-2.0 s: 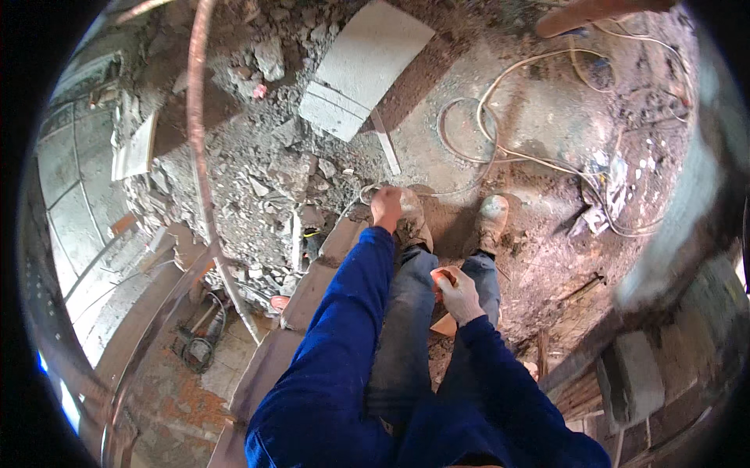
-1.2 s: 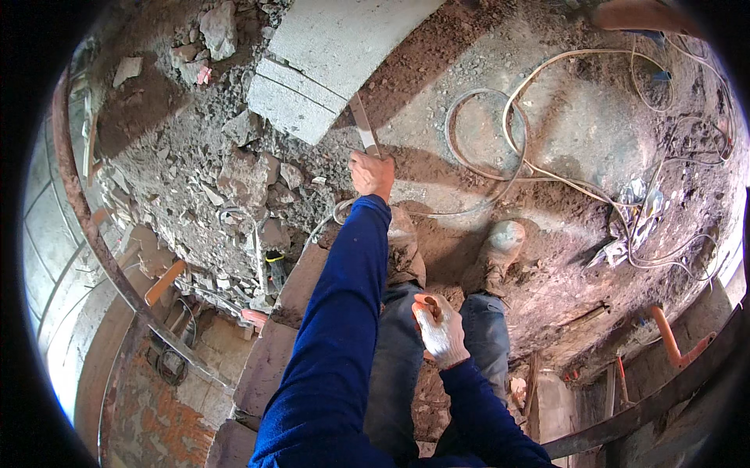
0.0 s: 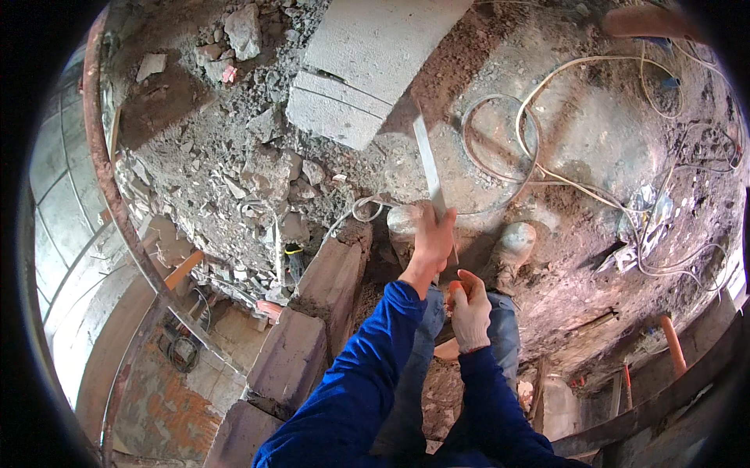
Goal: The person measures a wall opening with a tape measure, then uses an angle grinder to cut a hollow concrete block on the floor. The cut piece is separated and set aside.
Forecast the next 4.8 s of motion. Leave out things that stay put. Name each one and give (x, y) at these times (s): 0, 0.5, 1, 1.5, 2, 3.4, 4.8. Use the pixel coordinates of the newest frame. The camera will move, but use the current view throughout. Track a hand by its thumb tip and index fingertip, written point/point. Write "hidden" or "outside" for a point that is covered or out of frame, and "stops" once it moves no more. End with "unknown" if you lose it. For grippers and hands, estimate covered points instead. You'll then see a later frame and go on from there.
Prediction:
flat metal strip: (430, 173) (456, 207) (370, 125) (360, 104) (342, 104) (371, 112) (476, 186)
left hand: (450, 205)/(445, 212) (413, 247)/(410, 229) (441, 269)/(425, 255) (464, 297)/(456, 287) (463, 298)/(457, 288) (466, 295)/(459, 285) (447, 291)/(436, 277)
right hand: (457, 287)/(461, 275) (500, 232)/(515, 195) (435, 171)/(439, 163) (411, 133)/(420, 134) (409, 134)/(416, 130) (424, 146)/(430, 145) (490, 253)/(507, 236)

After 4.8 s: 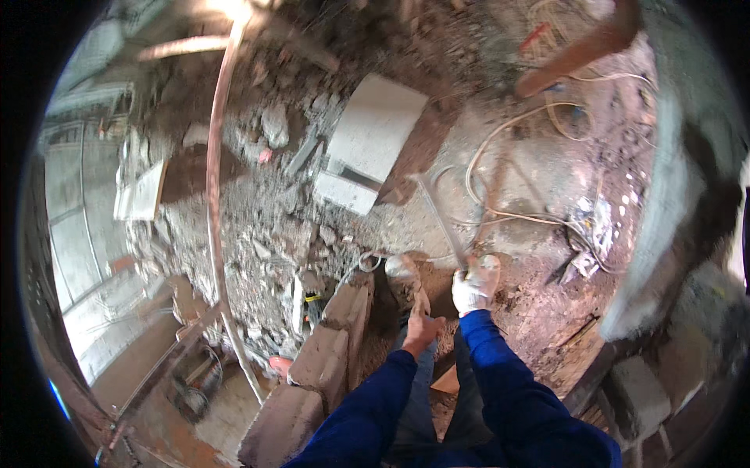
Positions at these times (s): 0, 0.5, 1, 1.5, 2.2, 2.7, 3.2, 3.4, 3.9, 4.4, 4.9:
flat metal strip: (442, 225) (459, 208) (646, 6) hidden hidden hidden hidden hidden hidden hidden hidden
large hollow concrete block: (377, 125) (377, 125) (377, 125) (377, 125) (377, 125) (377, 125) (378, 133) (389, 136) (399, 142) (386, 153) (533, 293)
left hand: (437, 314)/(427, 305) (404, 309)/(396, 298) (359, 278)/(356, 271) (336, 300)/(331, 287) (364, 295)/(352, 284) (367, 217)/(355, 208) (355, 140)/(336, 138) (365, 156)/(346, 155) (377, 172)/(369, 165) (341, 186)/(336, 167) (366, 342)/(370, 271)
right hand: (461, 270)/(470, 257) (441, 291)/(465, 259) (596, 37)/(606, 39) outside (452, 267)/(462, 234) (453, 270)/(459, 248) (462, 298)/(463, 283) (469, 302)/(469, 287) (483, 301)/(487, 284) (550, 416)/(561, 380) (636, 445)/(645, 431)

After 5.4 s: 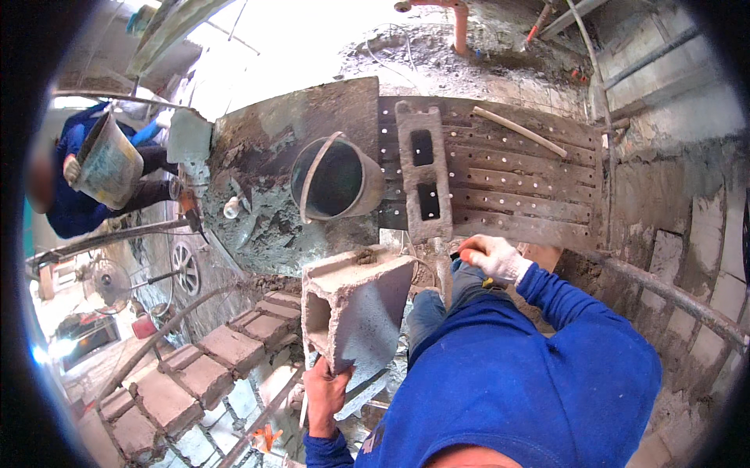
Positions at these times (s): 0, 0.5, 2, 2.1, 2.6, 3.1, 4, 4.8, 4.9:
large hollow concrete block: (355, 311) (434, 219) (463, 147) (466, 142) (469, 160) stops
wooden stick: (520, 131) (520, 131) (508, 132) (513, 134) (447, 164) hidden hidden hidden hidden
left hand: (352, 368)/(343, 358) (425, 312)/(403, 292) (491, 169)/(476, 169) (502, 170)/(480, 163) (388, 298)/(375, 288) (353, 302)/(358, 301) (456, 246)/(457, 241) (496, 284)/(484, 281) (513, 293)/(504, 286)
right hand: (464, 256)/(460, 248) (479, 246)/(489, 201) (535, 153)/(536, 140) (541, 156)/(540, 148) (454, 202)/(453, 184) (443, 208)/(446, 190) (673, 279)/(697, 277) (722, 299)/(724, 298) (722, 300)/(723, 298)

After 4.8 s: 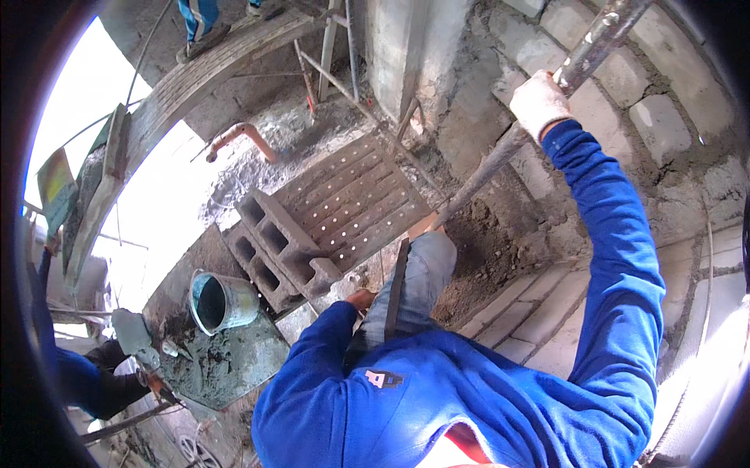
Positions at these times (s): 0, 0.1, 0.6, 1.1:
left hand: (380, 298)/(376, 304) (397, 292)/(392, 295) (374, 204)/(378, 205) (362, 162)/(379, 168)

